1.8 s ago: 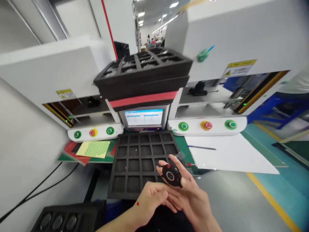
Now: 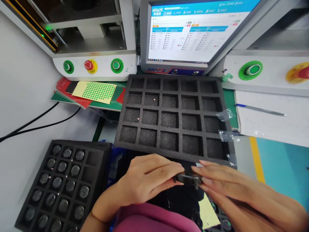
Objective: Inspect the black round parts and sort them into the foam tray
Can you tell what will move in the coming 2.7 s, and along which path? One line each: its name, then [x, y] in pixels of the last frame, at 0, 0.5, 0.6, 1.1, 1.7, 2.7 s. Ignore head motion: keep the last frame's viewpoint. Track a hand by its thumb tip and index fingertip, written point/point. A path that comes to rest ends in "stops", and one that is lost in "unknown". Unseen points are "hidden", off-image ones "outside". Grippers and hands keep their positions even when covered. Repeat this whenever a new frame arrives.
black round part: [189, 179] [167, 136] [173, 138] [183, 146] [186, 153] [180, 150]
clear protective film: [228, 136] [228, 136] [228, 136] [228, 136] [238, 134] [182, 157]
left hand: [181, 183]/[187, 173] [169, 144]/[166, 140] [173, 143]/[169, 139] [184, 151]/[182, 147] [196, 156]/[187, 151] [169, 149]/[188, 145]
right hand: [203, 186]/[196, 184] [187, 180]/[184, 181] [177, 184]/[175, 188] [166, 175]/[174, 179] [245, 130]/[243, 135] [185, 158]/[189, 166]

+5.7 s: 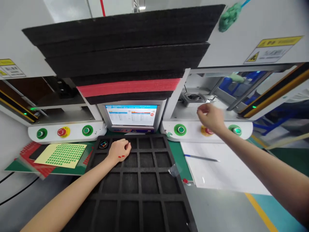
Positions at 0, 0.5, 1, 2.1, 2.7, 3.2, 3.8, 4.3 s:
black round part: [194, 97] [193, 98] [198, 116] hidden outside outside outside outside
left hand: [130, 145]/[126, 149] [131, 147]/[127, 149] [132, 148]/[130, 146] outside outside outside outside outside
right hand: [197, 106]/[196, 110] [192, 89]/[193, 92] [201, 110]/[200, 116] outside outside outside outside outside

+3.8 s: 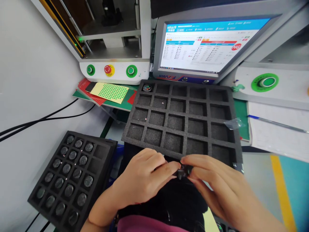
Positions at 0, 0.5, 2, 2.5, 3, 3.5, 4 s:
black round part: [182, 171] [181, 170] [165, 142] [199, 145] [195, 143] [200, 151] [198, 154]
clear protective film: [233, 124] [233, 124] [233, 124] [233, 124] [233, 119] [201, 164] [191, 158]
left hand: [175, 174]/[178, 166] [173, 172]/[178, 164] [166, 145]/[168, 141] [188, 148]/[190, 146] [200, 141]/[191, 144] [209, 151]/[199, 153] [199, 159]/[202, 149]
right hand: [194, 173]/[189, 177] [198, 178]/[190, 179] [158, 186]/[160, 196] [179, 202]/[189, 190] [245, 112]/[246, 119] [213, 166]/[218, 174] [196, 163]/[201, 170]

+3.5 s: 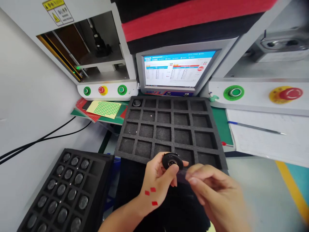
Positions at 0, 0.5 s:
clear protective film: [182, 174] [173, 169]
left hand: [181, 161]/[179, 163] [173, 170]/[180, 160]
right hand: [186, 176]/[191, 183] [174, 174]/[177, 180]

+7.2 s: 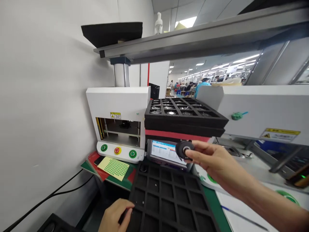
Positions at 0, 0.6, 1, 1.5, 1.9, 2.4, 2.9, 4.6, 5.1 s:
black round part: [185, 150] outside outside outside outside outside outside [168, 230] outside
left hand: [129, 209]/[135, 212] outside/[184, 231] outside outside outside outside outside [171, 231]/[167, 227] outside
right hand: [183, 150]/[179, 150] outside outside outside outside outside outside outside unknown

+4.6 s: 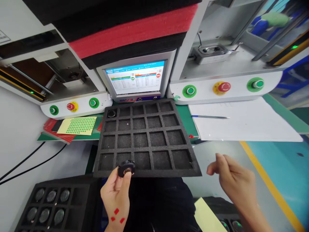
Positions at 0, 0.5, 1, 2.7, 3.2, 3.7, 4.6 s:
black round part: [127, 169] [129, 180] [142, 194] [133, 196] [134, 189] [127, 181] [121, 190]
left hand: [129, 169]/[127, 165] [133, 181]/[136, 179] [150, 197]/[146, 190] [137, 201]/[135, 199] [137, 191]/[137, 189] [130, 180]/[131, 172] [127, 188]/[124, 185]

